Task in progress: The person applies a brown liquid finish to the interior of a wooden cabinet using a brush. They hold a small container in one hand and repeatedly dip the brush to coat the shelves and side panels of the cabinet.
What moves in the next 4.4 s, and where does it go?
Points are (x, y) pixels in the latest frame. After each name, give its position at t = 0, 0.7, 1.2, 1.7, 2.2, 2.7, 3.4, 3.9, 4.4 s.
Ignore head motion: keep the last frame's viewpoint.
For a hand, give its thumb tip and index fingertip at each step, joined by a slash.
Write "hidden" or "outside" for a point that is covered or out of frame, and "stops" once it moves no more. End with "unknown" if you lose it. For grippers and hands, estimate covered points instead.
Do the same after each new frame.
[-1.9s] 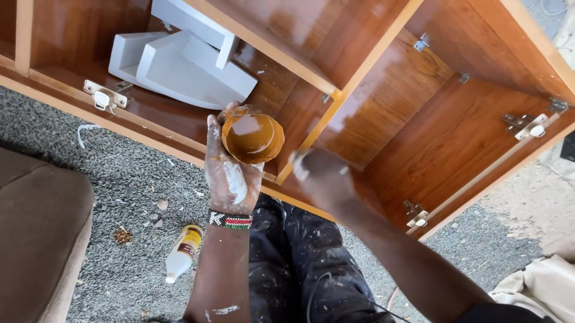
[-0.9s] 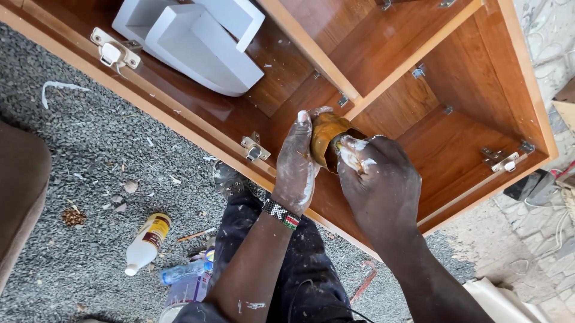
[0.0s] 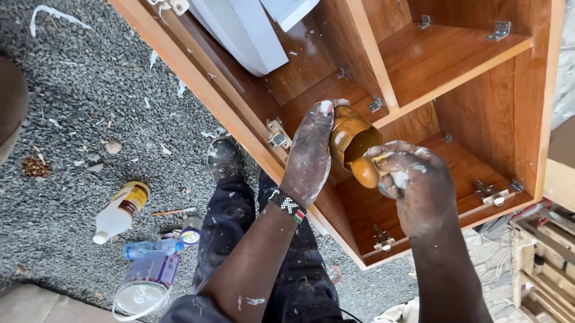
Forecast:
small cut plastic container of brown stain: (353, 138) (342, 137) (301, 125) (283, 132) (316, 145) (341, 130) (396, 141) (393, 127) (407, 116)
small yellow and white sponge applicator: (371, 170) (364, 178) (305, 174) (388, 120) (355, 142) (362, 144) (513, 52) (510, 61) (361, 156)
left hand: (327, 104)/(343, 102) (313, 98)/(333, 96) (264, 94)/(281, 87) (247, 105)/(264, 96) (287, 114)/(304, 108) (311, 97)/(334, 92) (374, 103)/(394, 102) (376, 87)/(389, 90) (398, 75)/(408, 77)
right hand: (382, 162)/(372, 149) (377, 167)/(366, 154) (311, 180)/(305, 171) (385, 125)/(394, 123) (353, 143)/(357, 142) (354, 143)/(365, 144) (509, 60)/(517, 51) (493, 73)/(505, 71) (358, 151)/(361, 153)

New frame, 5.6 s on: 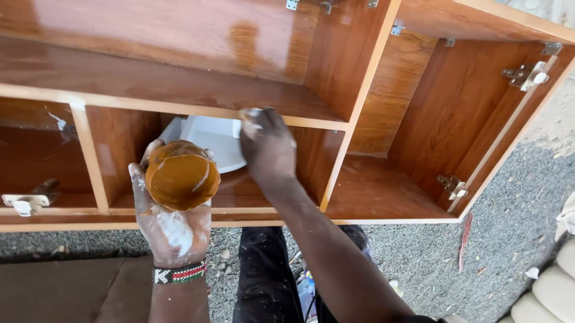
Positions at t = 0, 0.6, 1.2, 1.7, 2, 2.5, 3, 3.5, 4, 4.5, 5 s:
small cut plastic container of brown stain: (181, 176) (155, 167) (155, 173) (194, 163) (255, 145) (275, 145) (295, 149) (313, 158) (244, 170) (202, 178) (196, 174)
small yellow and white sponge applicator: (247, 121) (242, 121) (361, 127) (269, 140) (253, 164) (281, 159) (318, 162) (335, 183) (306, 136) (248, 120) (283, 117)
left hand: (133, 167)/(158, 141) (103, 162)/(128, 136) (99, 168)/(124, 149) (144, 157)/(165, 136) (213, 137)/(238, 115) (242, 136)/(260, 117) (258, 130)/(273, 127) (277, 137)/(294, 133) (203, 160)/(218, 148) (155, 169)/(174, 153) (145, 161)/(163, 147)
right hand: (250, 122)/(257, 117) (238, 126)/(241, 120) (350, 128)/(355, 123) (269, 149)/(273, 126) (264, 174)/(259, 151) (284, 166)/(281, 148) (325, 174)/(323, 151) (346, 178)/(337, 163) (305, 142)/(307, 128) (247, 126)/(261, 116) (275, 121)/(284, 117)

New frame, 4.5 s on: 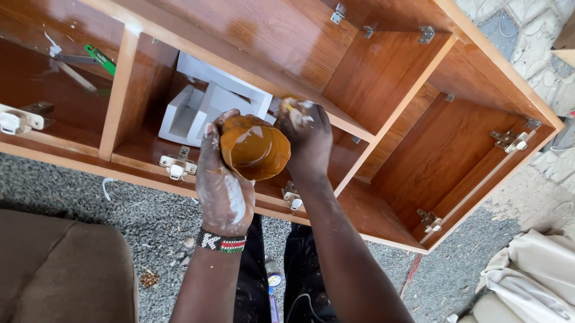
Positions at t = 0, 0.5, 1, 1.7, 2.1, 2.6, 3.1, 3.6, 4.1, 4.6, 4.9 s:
small cut plastic container of brown stain: (254, 148) (258, 141) (270, 136) (301, 151) (268, 152) (142, 134) outside outside (111, 126) (192, 128) (213, 119)
small yellow and white sponge applicator: (290, 109) (320, 117) (394, 157) (398, 152) (362, 141) (249, 84) (221, 67) (128, 20) (354, 136) (244, 96) (211, 128)
left hand: (212, 125)/(233, 115) (214, 112)/(234, 104) (225, 101)/(248, 97) (268, 130)/(285, 114) (234, 135)/(256, 121) (84, 115)/(111, 99) outside outside (45, 99)/(76, 86) (141, 106)/(167, 92) (159, 103)/(191, 88)
right hand: (288, 115)/(303, 109) (311, 119)/(321, 117) (384, 151)/(388, 151) (391, 151)/(391, 150) (358, 141)/(362, 137) (242, 87)/(246, 79) (210, 67)/(225, 62) (124, 27)/(136, 15) (348, 132)/(352, 136) (242, 109)/(249, 90) (219, 139)/(218, 123)

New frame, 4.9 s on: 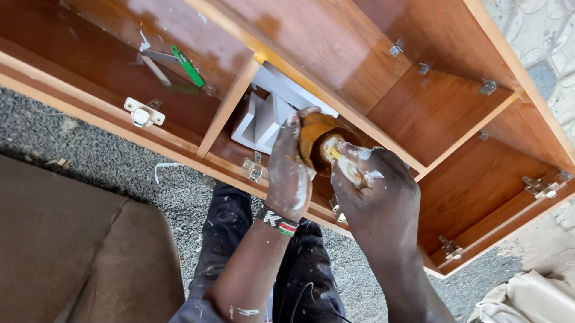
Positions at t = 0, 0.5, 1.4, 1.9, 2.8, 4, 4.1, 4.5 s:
small cut plastic container of brown stain: (323, 141) (325, 142) (319, 145) (310, 147) (237, 133) (128, 132) (125, 134) (139, 133)
small yellow and white sponge applicator: (336, 153) (337, 153) (343, 169) (331, 163) (285, 69) (214, 151) (216, 153) (206, 159)
left hand: (284, 123)/(307, 111) (294, 119)/(317, 112) (282, 119)/(304, 108) (273, 122)/(296, 110) (192, 117)/(214, 104) (76, 125)/(93, 112) (73, 126)/(90, 114) (87, 126)/(101, 111)
right hand: (341, 163)/(342, 150) (344, 161)/(344, 148) (352, 167)/(345, 158) (340, 162)/(337, 162) (288, 78)/(290, 60) (217, 159)/(209, 151) (219, 159)/(210, 154) (200, 154)/(200, 150)

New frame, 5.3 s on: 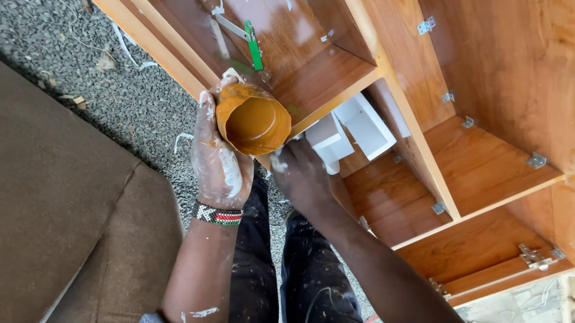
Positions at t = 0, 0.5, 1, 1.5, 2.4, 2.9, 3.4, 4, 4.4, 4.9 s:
small cut plastic container of brown stain: (252, 120) (313, 139) (317, 147) (375, 173) (392, 204) (378, 195) (304, 150) (250, 108) (257, 94) (278, 98)
small yellow and white sponge applicator: (277, 160) (399, 100) outside (447, 202) (458, 231) (438, 193) (395, 88) outside (263, 71) (286, 112)
left hand: (207, 96)/(228, 86) (271, 108)/(294, 99) (276, 117)/(296, 110) (348, 142)/(362, 136) (380, 182)/(393, 176) (366, 171)/(376, 168) (270, 124)/(288, 112) (193, 89)/(228, 70) (187, 79)/(232, 54) (222, 86)/(261, 65)
right hand: (273, 155)/(278, 152) (388, 99)/(400, 90) (348, 16)/(359, 14) (438, 201)/(444, 198) (452, 224)/(456, 225) (437, 191)/(436, 189) (391, 85)/(392, 86) outside (267, 79)/(268, 51) (296, 124)/(289, 102)

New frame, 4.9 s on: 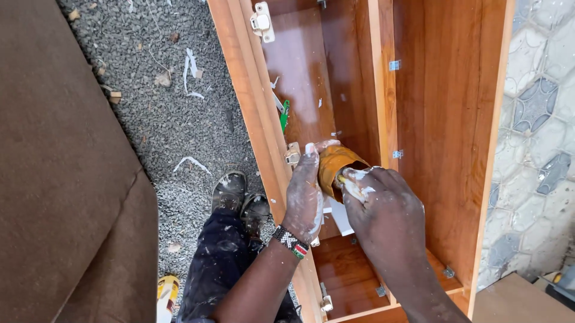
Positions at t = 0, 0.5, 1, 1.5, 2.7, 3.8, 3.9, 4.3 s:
small cut plastic container of brown stain: (340, 170) (346, 180) (352, 189) (351, 189) (361, 191) (382, 171) (380, 169) (358, 143)
small yellow and white sponge applicator: (347, 181) (359, 197) (368, 219) (361, 216) (372, 213) (393, 203) (389, 193) (399, 138)
left hand: (308, 148)/(334, 146) (315, 157)/(337, 153) (321, 172)/(335, 161) (320, 172)/(338, 163) (331, 172)/(347, 164) (354, 151)/(370, 145) (353, 146)/(367, 140) (334, 119)/(345, 114)
right hand: (352, 191)/(350, 176) (369, 200)/(365, 186) (377, 213)/(367, 202) (361, 217)/(357, 212) (379, 219)/(377, 205) (402, 191)/(391, 186) (395, 187)/(388, 181) (396, 141)/(400, 132)

